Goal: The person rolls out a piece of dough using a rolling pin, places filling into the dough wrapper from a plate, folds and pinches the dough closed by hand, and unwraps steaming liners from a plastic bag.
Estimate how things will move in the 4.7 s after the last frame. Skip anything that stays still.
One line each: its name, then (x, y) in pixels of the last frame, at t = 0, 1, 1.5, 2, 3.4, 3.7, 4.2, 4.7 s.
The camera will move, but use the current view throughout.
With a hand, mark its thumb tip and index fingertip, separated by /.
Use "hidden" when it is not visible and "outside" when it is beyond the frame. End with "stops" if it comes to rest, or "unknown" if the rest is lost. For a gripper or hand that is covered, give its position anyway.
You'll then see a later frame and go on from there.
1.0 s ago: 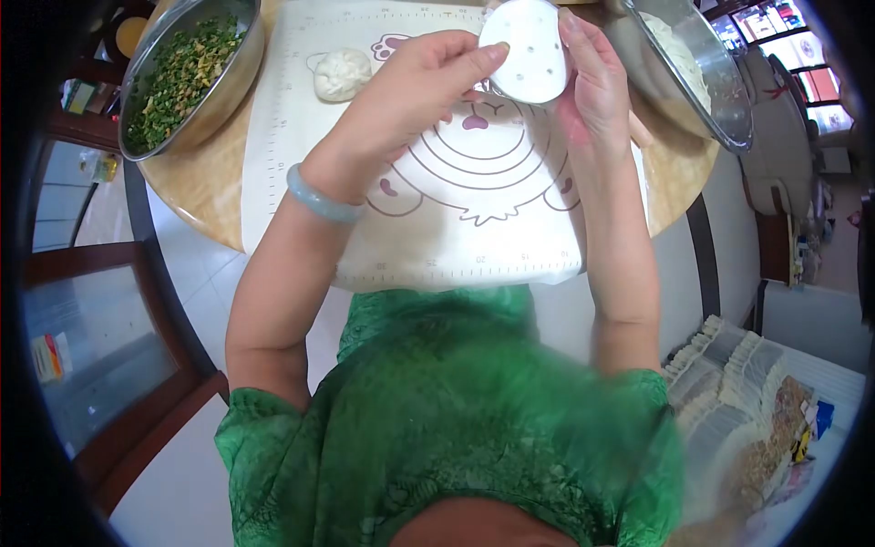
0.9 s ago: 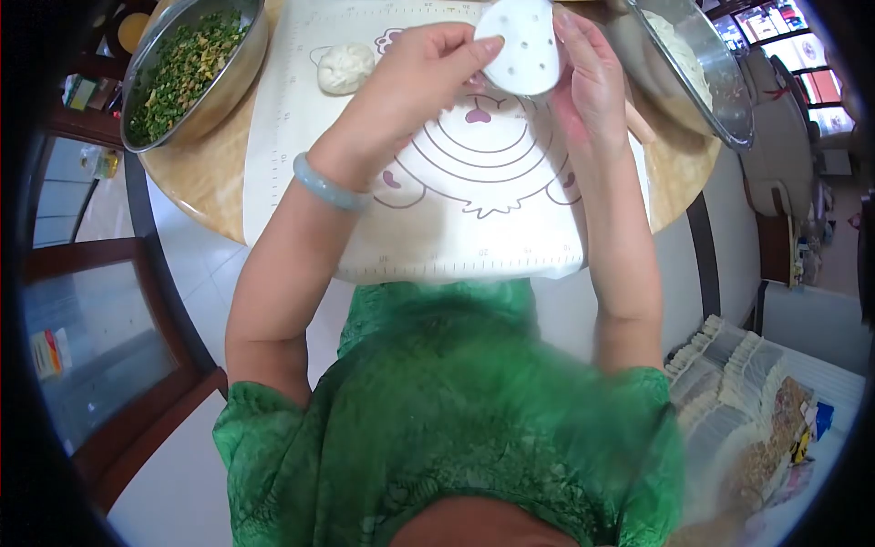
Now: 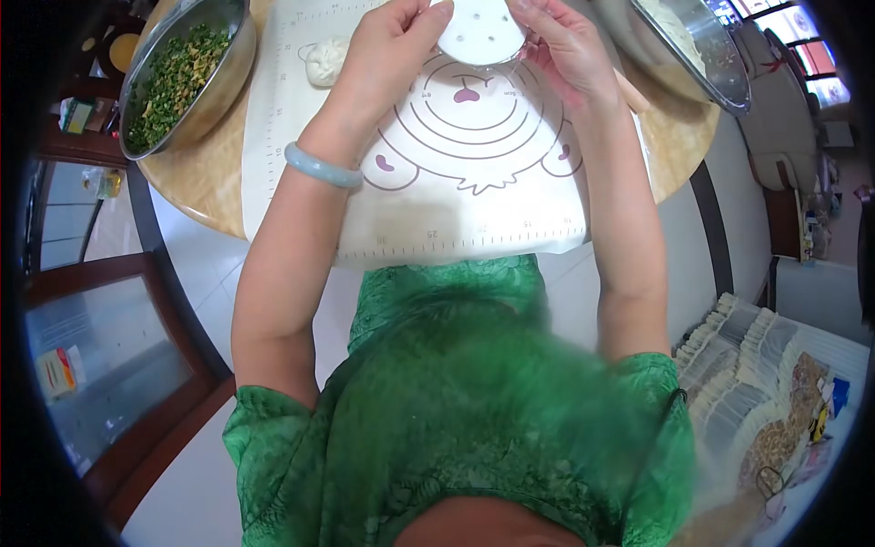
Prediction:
plastic bag of round white perforated steamer liners: (479, 19) (489, 15) hidden hidden (476, 52) (481, 34) hidden hidden
left hand: (448, 5)/(463, 22) (305, 527)/outside (550, 385)/(525, 140) (533, 333)/(508, 145) outside/(386, 437) (339, 13)/(358, 4) (461, 43)/(466, 64) (438, 15)/(443, 48)
right hand: (518, 3)/(508, 5) (514, 7)/(506, 7) (513, 8)/(507, 7) (513, 8)/(507, 8) (503, 15)/(496, 22) (515, 8)/(502, 8) (510, 14)/(488, 11) outside

